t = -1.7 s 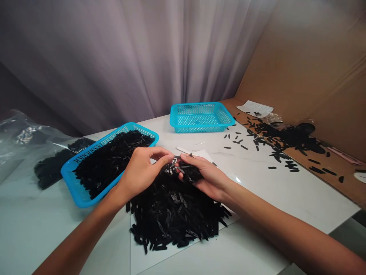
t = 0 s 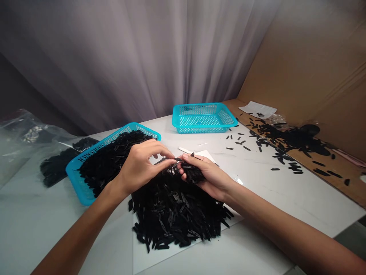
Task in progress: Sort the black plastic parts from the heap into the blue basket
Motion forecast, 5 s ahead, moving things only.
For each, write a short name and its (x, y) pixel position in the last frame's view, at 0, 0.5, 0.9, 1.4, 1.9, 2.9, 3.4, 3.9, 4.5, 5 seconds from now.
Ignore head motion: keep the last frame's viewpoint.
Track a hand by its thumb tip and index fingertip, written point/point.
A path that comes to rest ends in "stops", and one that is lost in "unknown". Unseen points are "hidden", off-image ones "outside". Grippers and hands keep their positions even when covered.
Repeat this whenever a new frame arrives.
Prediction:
left hand: (176, 160)/(174, 160) (175, 160)/(173, 160) (170, 157)/(170, 152) (176, 159)/(179, 162) (175, 161)/(176, 166) (149, 141)/(149, 139) (175, 161)/(178, 163) (172, 159)/(174, 157) (174, 158)/(175, 161) (149, 141)/(147, 136)
right hand: (181, 155)/(179, 159) (179, 159)/(181, 163) (180, 158)/(179, 162) (181, 156)/(179, 162) (180, 157)/(181, 164) (181, 156)/(181, 162) (177, 160)/(179, 167) (181, 158)/(183, 164) (182, 156)/(182, 163) (183, 154)/(177, 160)

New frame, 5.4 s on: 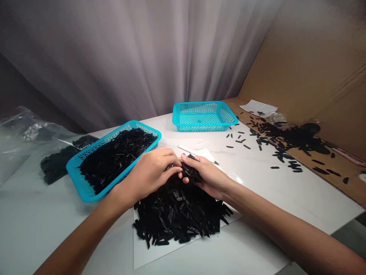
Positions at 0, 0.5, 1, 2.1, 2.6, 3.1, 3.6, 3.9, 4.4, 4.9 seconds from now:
handful of black plastic parts: (192, 172) (193, 170) (196, 168) (199, 163) (197, 166) (197, 168) (197, 167) (197, 169) (195, 170) (198, 169)
left hand: (181, 168)/(182, 171) (178, 164)/(181, 165) (181, 157)/(181, 154) (181, 155)/(175, 143) (180, 154)/(175, 143) (180, 155)/(175, 144) (181, 155)/(176, 141) (182, 156)/(177, 142) (180, 158)/(176, 151) (177, 165)/(188, 167)
right hand: (180, 155)/(179, 168) (179, 157)/(179, 166) (181, 158)/(182, 162) (183, 154)/(186, 163) (180, 158)/(182, 169) (181, 159)/(179, 168) (179, 158)/(181, 169) (180, 159)/(181, 170) (181, 156)/(178, 167) (183, 157)/(185, 165)

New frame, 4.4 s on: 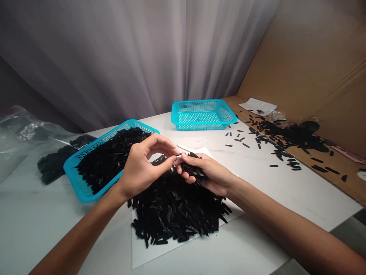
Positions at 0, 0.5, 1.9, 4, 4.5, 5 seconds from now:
handful of black plastic parts: (193, 170) (196, 168) (200, 162) (189, 168) (191, 167) (190, 164)
left hand: (178, 157)/(174, 150) (175, 165)/(185, 167) (185, 158)/(183, 153) unknown
right hand: (179, 155)/(177, 166) (181, 156)/(183, 164) (186, 149)/(187, 157) (174, 165)/(173, 166) (184, 147)/(176, 159) (186, 151)/(175, 150)

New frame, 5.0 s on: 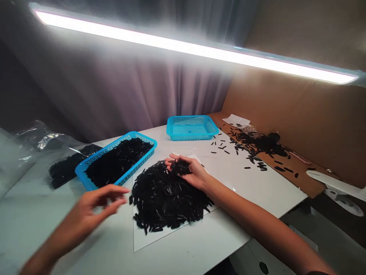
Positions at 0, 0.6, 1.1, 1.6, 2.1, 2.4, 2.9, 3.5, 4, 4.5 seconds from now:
handful of black plastic parts: (181, 167) (179, 170) (178, 170) (180, 173) stops
left hand: (130, 205)/(132, 195) (171, 172)/(172, 167) (167, 169)/(166, 168) (168, 169)/(165, 166) (165, 165)/(163, 162) (166, 165)/(164, 163) (168, 166)/(165, 164) (168, 167)/(168, 168) stops
right hand: (178, 156)/(169, 155) (176, 160)/(169, 156) (170, 167)/(167, 165) (170, 167)/(168, 169) (170, 168)/(170, 173) (170, 168)/(170, 173) (170, 169)/(170, 175) (169, 170)/(167, 172) stops

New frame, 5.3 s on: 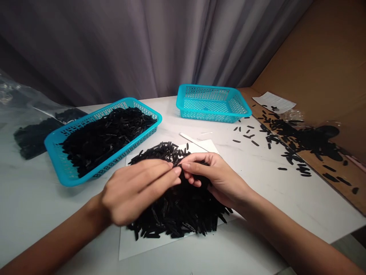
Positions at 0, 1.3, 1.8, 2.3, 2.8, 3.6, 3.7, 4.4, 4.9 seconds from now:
white-handled craft knife: (199, 144) (199, 144) (199, 144) (199, 144) (199, 144) (199, 145) (205, 145) (273, 162) (265, 203)
small black plastic part: (177, 163) (180, 165) (178, 163) (177, 163) (164, 152) (142, 135) (144, 139) (173, 182) (174, 182)
left hand: (176, 186)/(181, 176) (181, 169)/(179, 160) (177, 165)/(175, 158) (178, 168)/(176, 159) (121, 125)/(119, 119) (140, 141)/(144, 133) (146, 163)/(155, 159) (144, 206)/(196, 204) (146, 197)/(181, 191)
right hand: (181, 164)/(182, 171) (184, 164)/(189, 173) (193, 152)/(182, 158) (207, 140)/(179, 152) (198, 145)/(182, 152) (209, 151)/(213, 155) (214, 148)/(216, 153) (213, 171)/(220, 164) (187, 182)/(177, 175)

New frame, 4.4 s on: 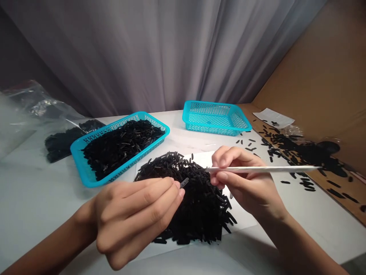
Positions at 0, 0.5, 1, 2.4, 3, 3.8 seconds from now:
white-handled craft knife: (260, 169) (257, 201) (263, 207) (254, 229) (236, 236) (255, 230)
left hand: (159, 203)/(204, 195) (161, 196)/(191, 189) (164, 195)/(182, 187) (165, 193)/(181, 188) (173, 199)/(185, 193) (179, 193)/(185, 191)
right hand: (216, 176)/(221, 170) (194, 185)/(186, 179) (201, 186)/(197, 171) (197, 197)/(205, 205) (198, 197)/(202, 209) (205, 186)/(212, 195)

